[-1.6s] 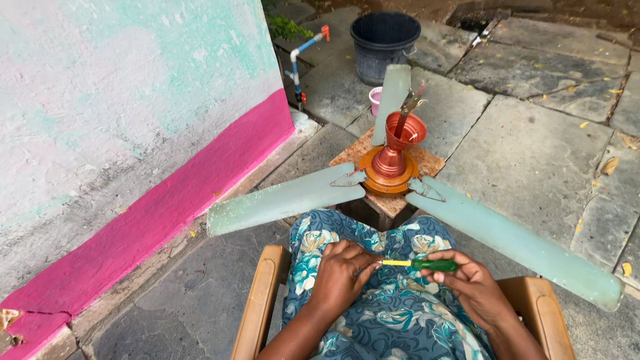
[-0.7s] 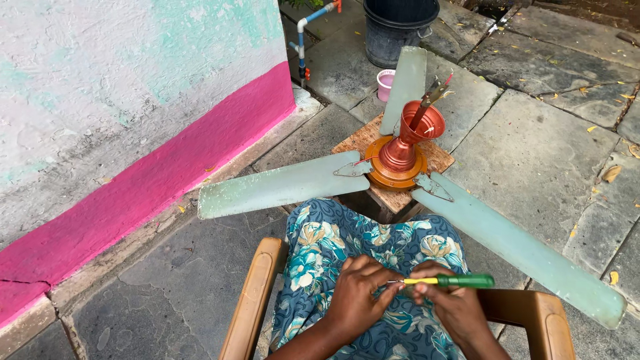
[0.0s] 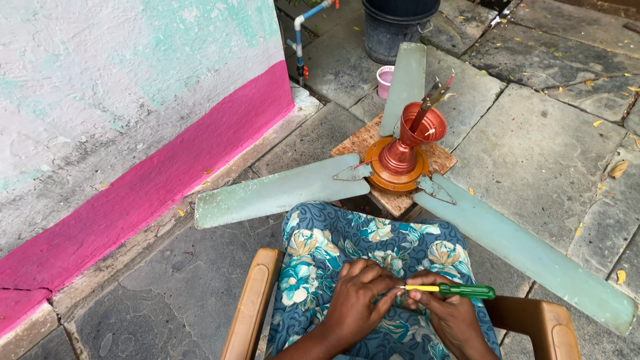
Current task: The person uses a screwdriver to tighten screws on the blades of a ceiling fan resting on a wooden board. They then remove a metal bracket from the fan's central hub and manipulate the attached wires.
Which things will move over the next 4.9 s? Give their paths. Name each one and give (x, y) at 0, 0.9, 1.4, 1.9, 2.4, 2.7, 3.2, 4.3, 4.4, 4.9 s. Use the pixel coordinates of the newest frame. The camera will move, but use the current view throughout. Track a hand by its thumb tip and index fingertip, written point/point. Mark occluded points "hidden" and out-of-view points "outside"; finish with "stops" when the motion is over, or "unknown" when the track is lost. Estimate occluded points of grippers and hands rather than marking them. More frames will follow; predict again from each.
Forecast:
green and yellow screwdriver: (448, 290) (436, 227) (384, 159) (375, 157) (380, 160) (376, 161) (392, 166) (378, 156) (377, 157) (373, 153)
three-blade ceiling fan with copper hub: (397, 160) (382, 156) (382, 153) (382, 155) (387, 158) (386, 155) (382, 161) (387, 157) stops
left hand: (399, 294)/(399, 285) (330, 190)/(319, 162) (326, 202)/(322, 186) (326, 204)/(320, 182) (321, 196)/(319, 175) (322, 197)/(320, 184) (321, 197)/(319, 180) (326, 202)/(324, 182) stops
right hand: (416, 291)/(413, 284) (410, 230)/(412, 224) (368, 164)/(370, 162) (361, 167)/(364, 163) (366, 167)/(374, 156) (363, 166)/(369, 162) (371, 167)/(376, 161) (364, 161)/(367, 159) (363, 160)/(366, 158) (361, 157)/(363, 157)

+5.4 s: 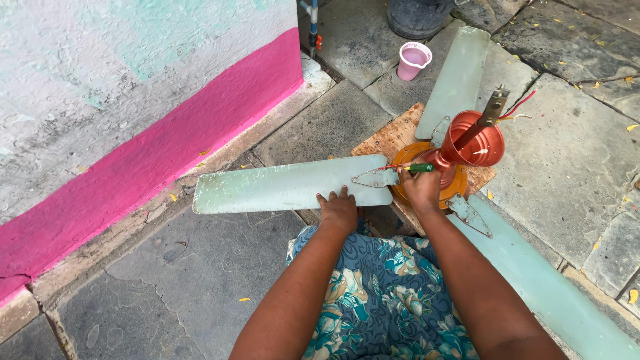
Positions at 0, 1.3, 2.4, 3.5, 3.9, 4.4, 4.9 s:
green and yellow screwdriver: (415, 168) (421, 172) (427, 175) (486, 199) (480, 190) (499, 193) (496, 190)
right hand: (402, 168)/(406, 169) (403, 174)/(406, 172) (405, 174)/(410, 172) (462, 206)/(466, 202) (458, 200)/(466, 203) (473, 196)/(479, 195) (471, 195)/(476, 193)

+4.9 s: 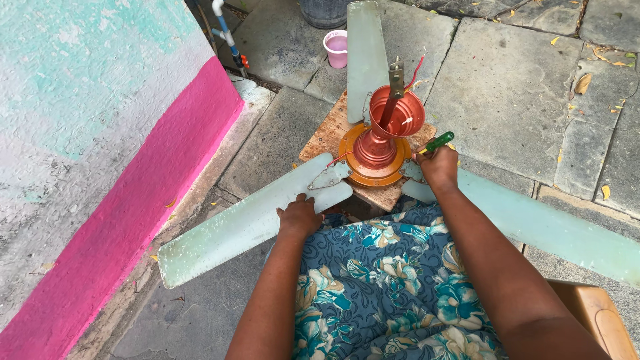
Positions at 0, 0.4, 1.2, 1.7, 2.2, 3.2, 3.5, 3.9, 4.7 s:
green and yellow screwdriver: (434, 144) (432, 144) (452, 152) (571, 228) (597, 240) (512, 226) (446, 204) (435, 202) (417, 149)
three-blade ceiling fan with copper hub: (374, 151) (374, 151) (371, 155) (378, 154) (378, 154) (378, 154) (378, 154) (380, 145) (388, 166)
left hand: (323, 218)/(311, 199) (322, 217)/(311, 199) (319, 213)/(310, 199) (330, 207)/(326, 190) (380, 241)/(373, 209) (374, 171)/(358, 130) (338, 177)/(316, 151) (323, 189)/(305, 166) (359, 142)/(350, 118)
right hand: (415, 156)/(419, 153) (414, 156)/(418, 152) (424, 154)/(427, 152) (534, 216)/(538, 212) (570, 225)/(557, 220) (487, 211)/(479, 210) (422, 198)/(421, 195) (412, 197)/(413, 191) (385, 147)/(415, 117)

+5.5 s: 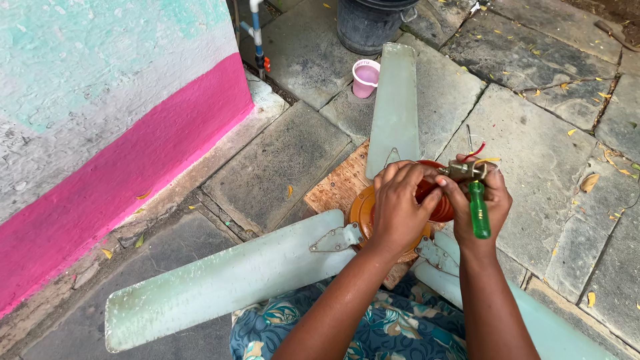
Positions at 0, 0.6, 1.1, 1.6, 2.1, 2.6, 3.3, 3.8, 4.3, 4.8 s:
green and yellow screwdriver: (477, 195) (485, 203) (488, 209) (492, 210) (492, 208) (489, 209) (565, 203) (434, 228) (432, 235) (447, 232)
three-blade ceiling fan with copper hub: (398, 217) (393, 222) (398, 228) stops
left hand: (440, 190)/(434, 172) (450, 185)/(450, 172) (454, 193)/(453, 175) (456, 192)/(453, 173) (457, 187)/(452, 174) (456, 190)/(450, 172) (449, 184)/(447, 175) (454, 189)/(454, 175) (449, 188)/(453, 174) (455, 186)/(449, 178)
right hand: (442, 176)/(464, 165) (444, 192)/(454, 170) (444, 197)/(450, 180) (449, 198)/(453, 180) (447, 196)/(452, 180) (446, 196)/(452, 180) (531, 177)/(517, 176) (432, 218)/(430, 200) (418, 207)/(419, 205) (456, 193)/(453, 180)

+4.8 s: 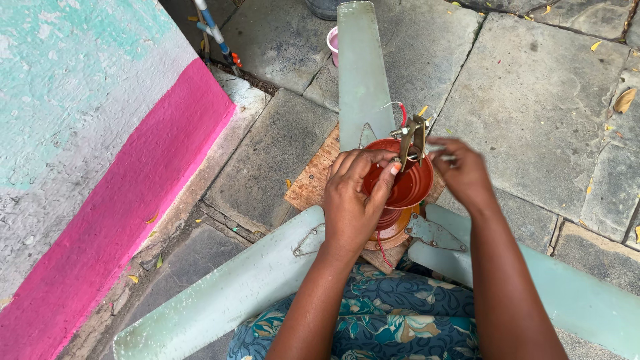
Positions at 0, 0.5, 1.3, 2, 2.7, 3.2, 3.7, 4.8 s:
left hand: (397, 167)/(391, 158) (392, 174)/(391, 153) (387, 168)/(379, 158) (386, 158)/(386, 171) (382, 178)/(377, 172) (384, 177)/(385, 160) (381, 157)/(381, 164) (376, 167)/(376, 158)
right hand: (433, 161)/(428, 147) (432, 170)/(429, 150) (423, 172)/(423, 154) (421, 175)/(420, 155) (424, 176)/(424, 157) (421, 176)/(422, 156) (419, 173)/(421, 155) (415, 175)/(415, 156)

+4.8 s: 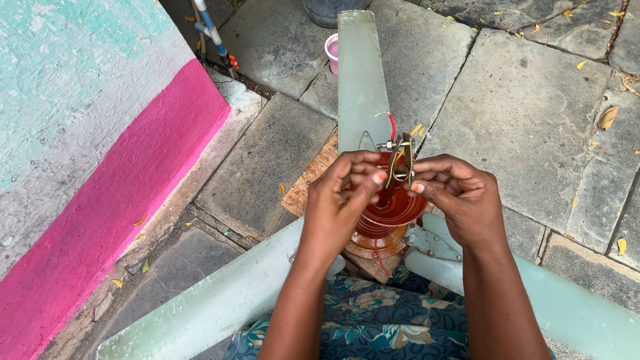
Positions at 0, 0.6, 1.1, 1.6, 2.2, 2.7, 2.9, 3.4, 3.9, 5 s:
left hand: (379, 177)/(379, 168) (380, 180)/(378, 180) (381, 167)/(381, 180) (382, 187)/(384, 173) (383, 166)/(391, 181) (387, 179)/(385, 171) (381, 188)/(386, 172) (387, 168)/(391, 168) (385, 190)/(388, 174) (381, 188)/(386, 173)

